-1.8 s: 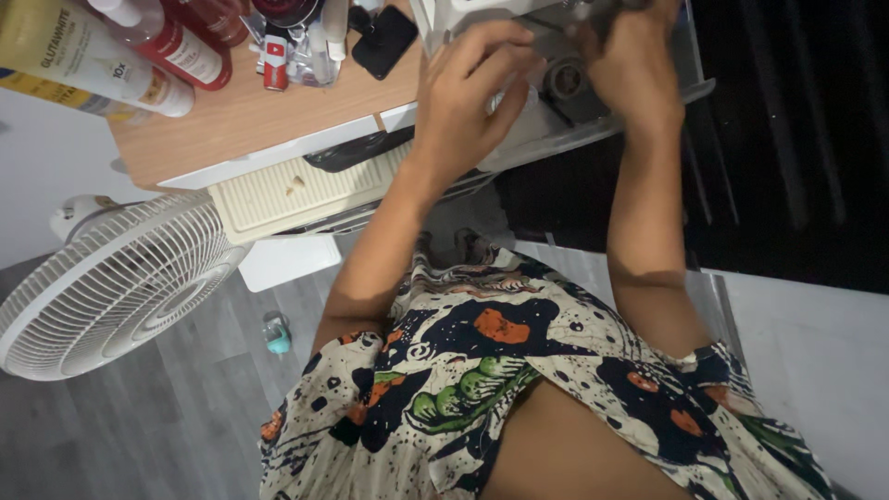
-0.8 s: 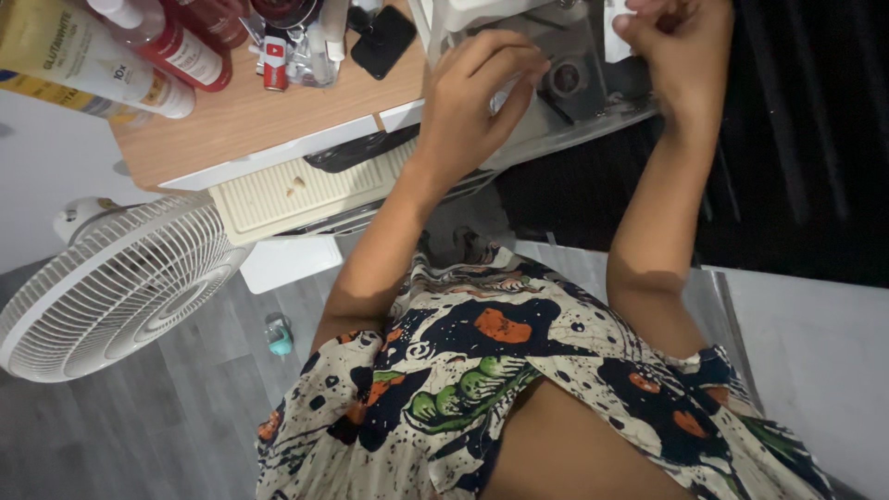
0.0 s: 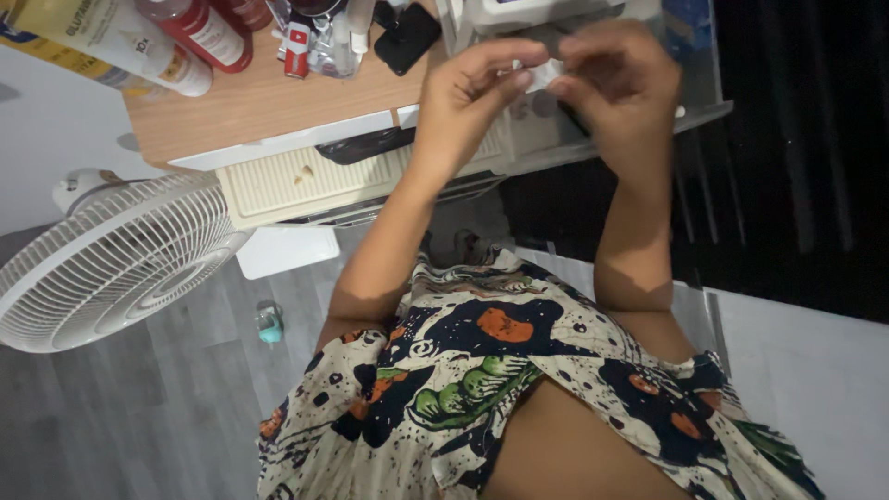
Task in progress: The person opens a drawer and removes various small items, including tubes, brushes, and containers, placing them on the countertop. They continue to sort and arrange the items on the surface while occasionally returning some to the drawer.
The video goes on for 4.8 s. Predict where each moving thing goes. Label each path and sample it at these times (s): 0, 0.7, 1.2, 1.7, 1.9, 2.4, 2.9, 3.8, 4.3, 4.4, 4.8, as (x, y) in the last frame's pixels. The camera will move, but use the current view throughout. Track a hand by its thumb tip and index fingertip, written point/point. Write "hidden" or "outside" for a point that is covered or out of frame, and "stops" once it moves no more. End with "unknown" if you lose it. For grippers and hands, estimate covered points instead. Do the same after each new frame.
small round black jar: (585, 83) (585, 83) (580, 87) (543, 95) (519, 78) (372, 67) (366, 65) (352, 62) stops
left hand: (524, 79)/(534, 49) (423, 21)/(413, 21) unknown
right hand: (553, 79)/(574, 53) (627, 40)/(628, 20) (585, 106)/(599, 51) (563, 99)/(574, 41) (560, 95)/(580, 23) (643, 46)/(644, 29) (560, 66)/(577, 36) (531, 79)/(530, 56) (579, 85)/(566, 56) (608, 70)/(611, 51) (604, 97)/(611, 67)

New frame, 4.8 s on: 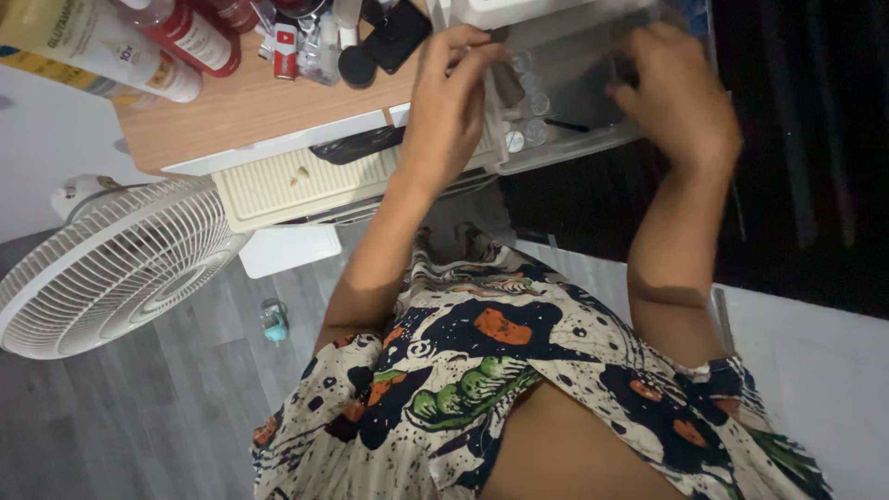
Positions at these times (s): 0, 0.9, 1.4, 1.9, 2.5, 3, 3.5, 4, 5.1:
beige tube with black cap: (508, 87) (508, 87) (508, 87) (508, 87) (514, 84) (518, 82) (538, 83) (535, 88) (367, 37)
left hand: (477, 81)/(501, 53) (491, 74)/(507, 54) (492, 76)/(509, 58) (459, 88)/(454, 76) (469, 91)/(473, 76) (476, 66)/(482, 38) (487, 67)/(485, 41) (491, 84)/(466, 67) (397, 36)/(369, 23)
right hand: (611, 93)/(618, 62) (603, 83)/(620, 89) (598, 81)/(602, 75) (541, 73)/(517, 29) (514, 112)/(502, 64) (512, 126)/(499, 59) (527, 127)/(517, 55) (601, 110)/(604, 86) (581, 72)/(595, 43)

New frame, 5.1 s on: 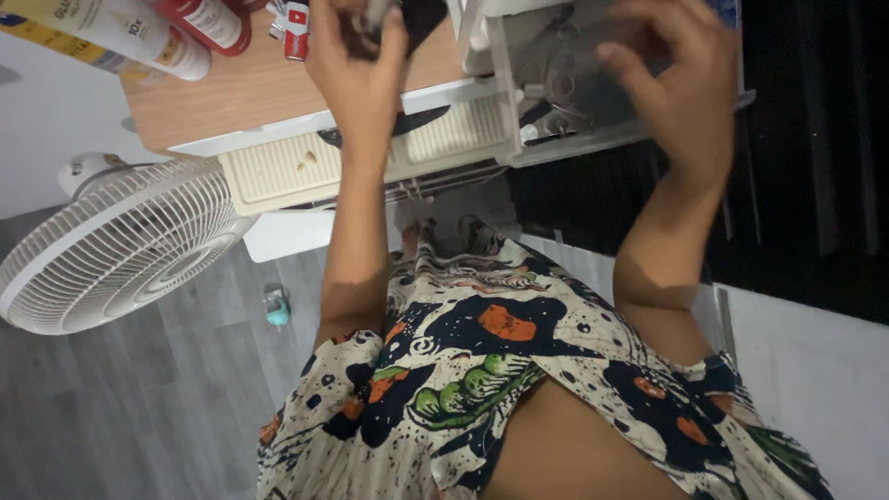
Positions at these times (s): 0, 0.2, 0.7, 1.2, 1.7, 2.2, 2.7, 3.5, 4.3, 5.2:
left hand: (406, 17)/(377, 2) outside outside (515, 48)/(503, 12) (502, 45)/(484, 34) (504, 43)/(488, 26) (506, 45)/(488, 26) (510, 47)/(492, 27) (507, 47)/(488, 22) (540, 73)/(538, 48)
right hand: (598, 60)/(614, 30) (592, 70)/(598, 50) (564, 72)/(569, 36) (580, 63)/(577, 48) (556, 81)/(560, 52) (541, 87)/(550, 68) (544, 84)/(546, 54) (581, 56)/(575, 31) (510, 80)/(525, 50) (567, 43)/(568, 25)

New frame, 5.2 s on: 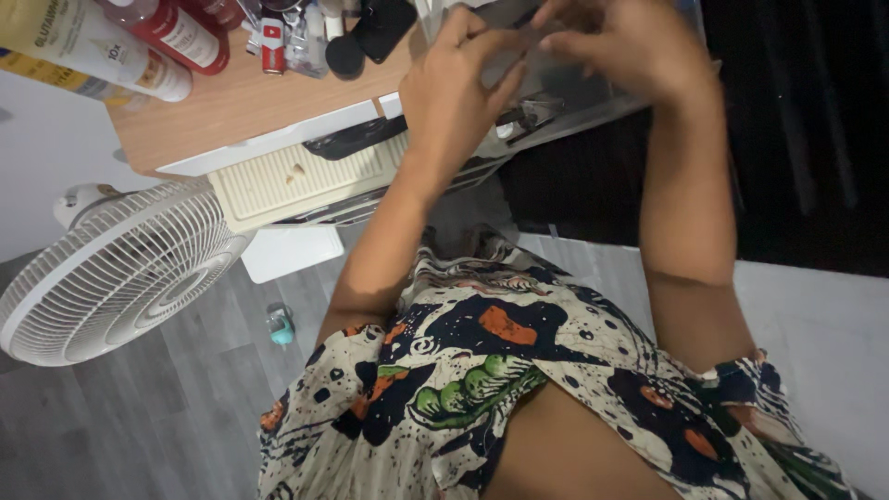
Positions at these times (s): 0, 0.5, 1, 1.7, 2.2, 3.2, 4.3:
small black cosmetic tube: hidden hidden hidden (515, 62) (566, 27) (501, 77) (511, 91)
small silver-white cap: hidden hidden hidden hidden (542, 37) (498, 63) (522, 65)
left hand: (522, 70)/(517, 45) (501, 58)/(503, 32) (492, 47)/(498, 26) (479, 41)/(490, 19) (469, 33)/(466, 7) (472, 25)/outside (483, 28)/(529, 3)

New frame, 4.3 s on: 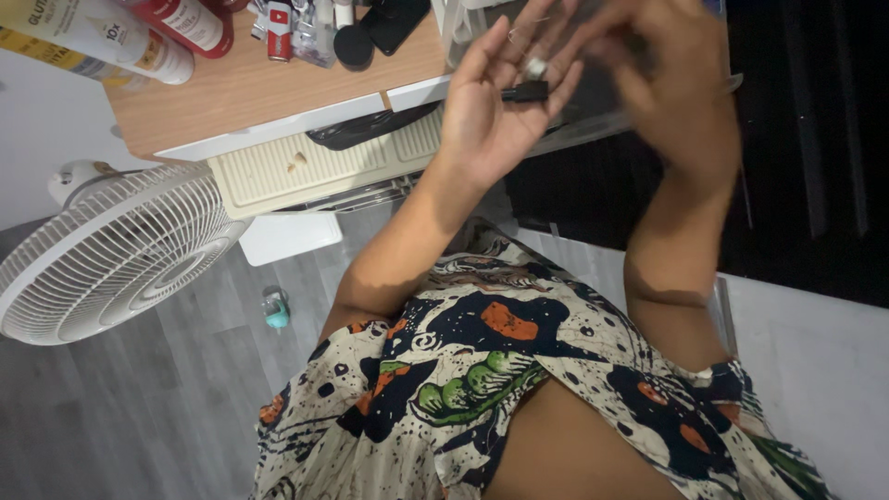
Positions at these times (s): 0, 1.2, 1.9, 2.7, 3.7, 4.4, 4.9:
beige tube with black cap: hidden hidden (485, 23) (494, 21) outside outside outside
left hand: (497, 27)/(545, 4) outside (499, 38)/outside (507, 39)/outside (528, 35)/outside (505, 4)/outside outside
right hand: (592, 43)/(597, 36) outside outside outside outside outside outside

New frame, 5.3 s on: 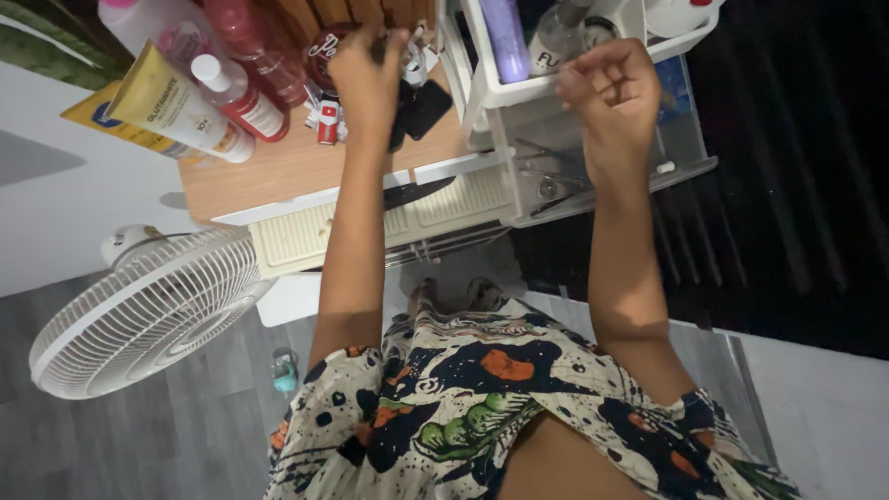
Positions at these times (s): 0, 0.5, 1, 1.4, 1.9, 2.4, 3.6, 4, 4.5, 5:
small black cosmetic tube: hidden (419, 103) (458, 159) (463, 165) (460, 163) (479, 165) (494, 147) (495, 148) (520, 152) (501, 146)
small silver-white cap: hidden (421, 85) (461, 141) (468, 148) (466, 145) (488, 146) (498, 129) (495, 130) hidden hidden
metal eyelash curler: (560, 186) (560, 186) (560, 186) (550, 177) (539, 165) (561, 116) (503, 123) (501, 123) (529, 128) (515, 119)
left hand: (404, 33)/(382, 28) (371, 62)/(406, 27) (430, 114)/(453, 98) (443, 119)/(476, 97) (442, 117)/(475, 93) (462, 116)/(500, 88) (472, 93)/(512, 66) (464, 94)/(506, 68) (487, 103)/(528, 74) (466, 93)/(509, 64)
right hand: (566, 74)/(590, 60) (609, 75)/(611, 75) (546, 165)/(540, 153) (505, 172)/(506, 154) (542, 170)/(537, 152) (558, 131)/(558, 112) (537, 144)/(535, 123) (582, 127)/(587, 121) (621, 88)/(619, 81) (540, 137)/(541, 129)

